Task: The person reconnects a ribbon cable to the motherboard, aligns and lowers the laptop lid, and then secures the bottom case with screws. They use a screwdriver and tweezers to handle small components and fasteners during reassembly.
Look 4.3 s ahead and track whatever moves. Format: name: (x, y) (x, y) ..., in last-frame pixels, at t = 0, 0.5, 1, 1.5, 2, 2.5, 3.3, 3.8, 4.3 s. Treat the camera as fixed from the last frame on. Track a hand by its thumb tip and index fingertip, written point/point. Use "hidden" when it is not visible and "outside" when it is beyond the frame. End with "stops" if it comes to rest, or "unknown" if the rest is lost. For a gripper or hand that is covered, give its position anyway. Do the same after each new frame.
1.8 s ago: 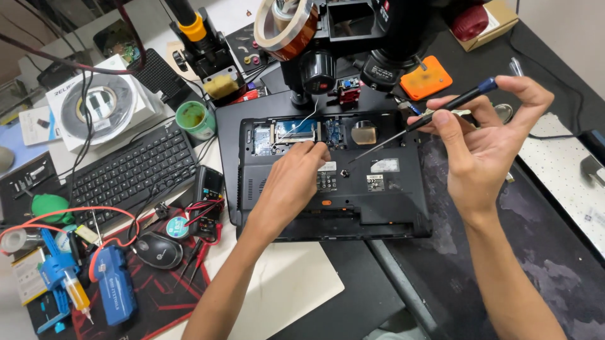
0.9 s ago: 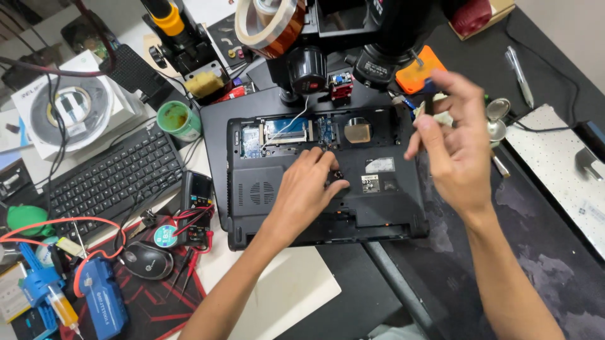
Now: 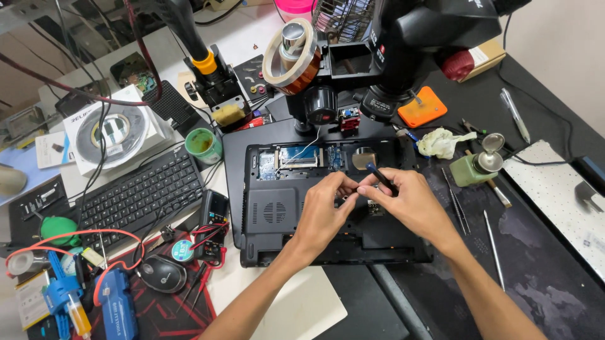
black screwdriver with blue cap: (384, 180) (380, 181) (381, 186) (383, 186) (387, 185) (447, 146) (422, 153) (421, 155) (447, 148)
left hand: (357, 197)/(353, 187) (355, 199)/(351, 191) (354, 209)/(347, 201) (362, 204)/(352, 193) (356, 197)/(352, 190) (346, 187)/(341, 182) (344, 182)/(341, 181) (348, 185)/(344, 184) (365, 193)/(350, 168)
right hand: (363, 190)/(364, 188) (361, 192)/(366, 191) (367, 198)/(374, 197) (367, 197)/(373, 201) (368, 191)/(361, 191) (431, 157)/(437, 137) (438, 152)/(455, 133) (435, 150)/(456, 142) (462, 148)/(522, 122)

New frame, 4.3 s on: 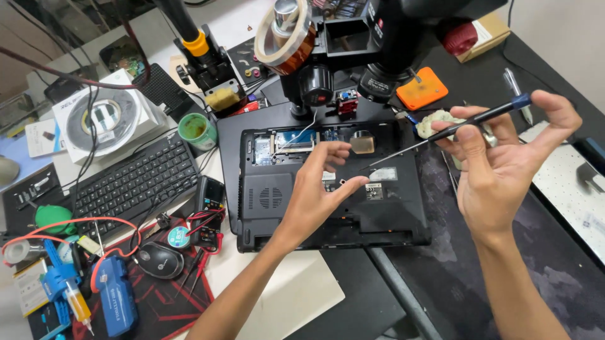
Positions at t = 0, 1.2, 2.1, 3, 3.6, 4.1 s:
black screwdriver with blue cap: (449, 131) (478, 234) (466, 230) (494, 200) (497, 222) (517, 237)
left hand: (364, 178)/(349, 153) (439, 235)/(428, 222) (435, 242)/(424, 227) (402, 231)/(396, 200) (352, 196)/(347, 180) (420, 227)/(422, 214)
right hand: (465, 131)/(528, 103) (487, 236)/(551, 227) (506, 240)/(540, 227) (498, 219)/(528, 185) (497, 228)/(506, 216) (435, 226)/(430, 204)

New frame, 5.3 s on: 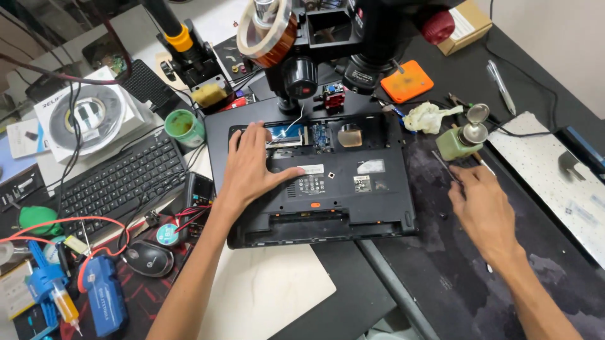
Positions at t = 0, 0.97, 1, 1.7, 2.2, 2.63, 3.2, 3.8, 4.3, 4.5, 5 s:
metal tweezers: (448, 169) (316, 144) (308, 144) (289, 138) (367, 163) (369, 189) (352, 176) (339, 170) (331, 176) stops
crumpled white tissue: (427, 117) (427, 117) (427, 117) (427, 117) (427, 117) (427, 117) (427, 110) (366, 161) (358, 159) (362, 159) (422, 135)
black laptop: (320, 179) (308, 177) (308, 176) (308, 177) (321, 180) stops
left hand: (302, 171)/(266, 136) (266, 184)/(231, 157) (263, 184)/(231, 158) (250, 183)/(234, 165) (293, 190)/(291, 176) (361, 174)/(371, 174) (353, 180)/(357, 176) (337, 176)/(346, 173) (341, 176)/(341, 173) (344, 175)/(339, 169) (334, 181)/(330, 178)
right hand: (453, 186)/(454, 169) (308, 152)/(309, 137) (302, 151)/(303, 137) (287, 142)/(289, 129) (360, 168)/(372, 155) (394, 186)/(401, 176) (429, 128)/(424, 114) (384, 151)/(368, 140) (361, 160)/(353, 151) (367, 159)/(360, 157) (426, 122)/(416, 115)

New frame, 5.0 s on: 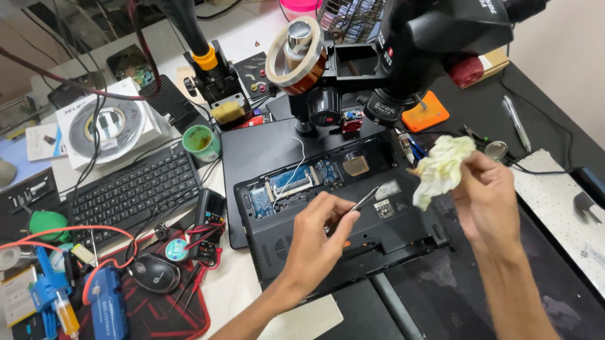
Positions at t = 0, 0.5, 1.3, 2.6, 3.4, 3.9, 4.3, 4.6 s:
metal tweezers: (357, 207) (353, 204) (366, 216) (367, 234) (367, 198) (372, 159) (317, 160) (310, 159)
crumpled white tissue: (441, 167) (377, 194) (438, 170) (460, 160) (424, 154) stops
black laptop: (340, 213) (340, 213) (340, 213) (340, 213) (340, 213) (340, 213) (329, 207) (331, 205)
left hand: (358, 212)/(353, 208) (365, 202)/(367, 197) (370, 216)/(369, 215) (379, 215)/(384, 217) (346, 184)/(349, 182) (317, 204)/(326, 198) (274, 207)/(263, 190) (274, 206)/(259, 191)
right hand: (454, 159)/(443, 151) (387, 193)/(377, 180) (446, 161)/(436, 153) (467, 150)/(470, 138) (392, 193)/(391, 168) (373, 163)/(365, 154) (318, 156)/(323, 151) (309, 157)/(314, 151)

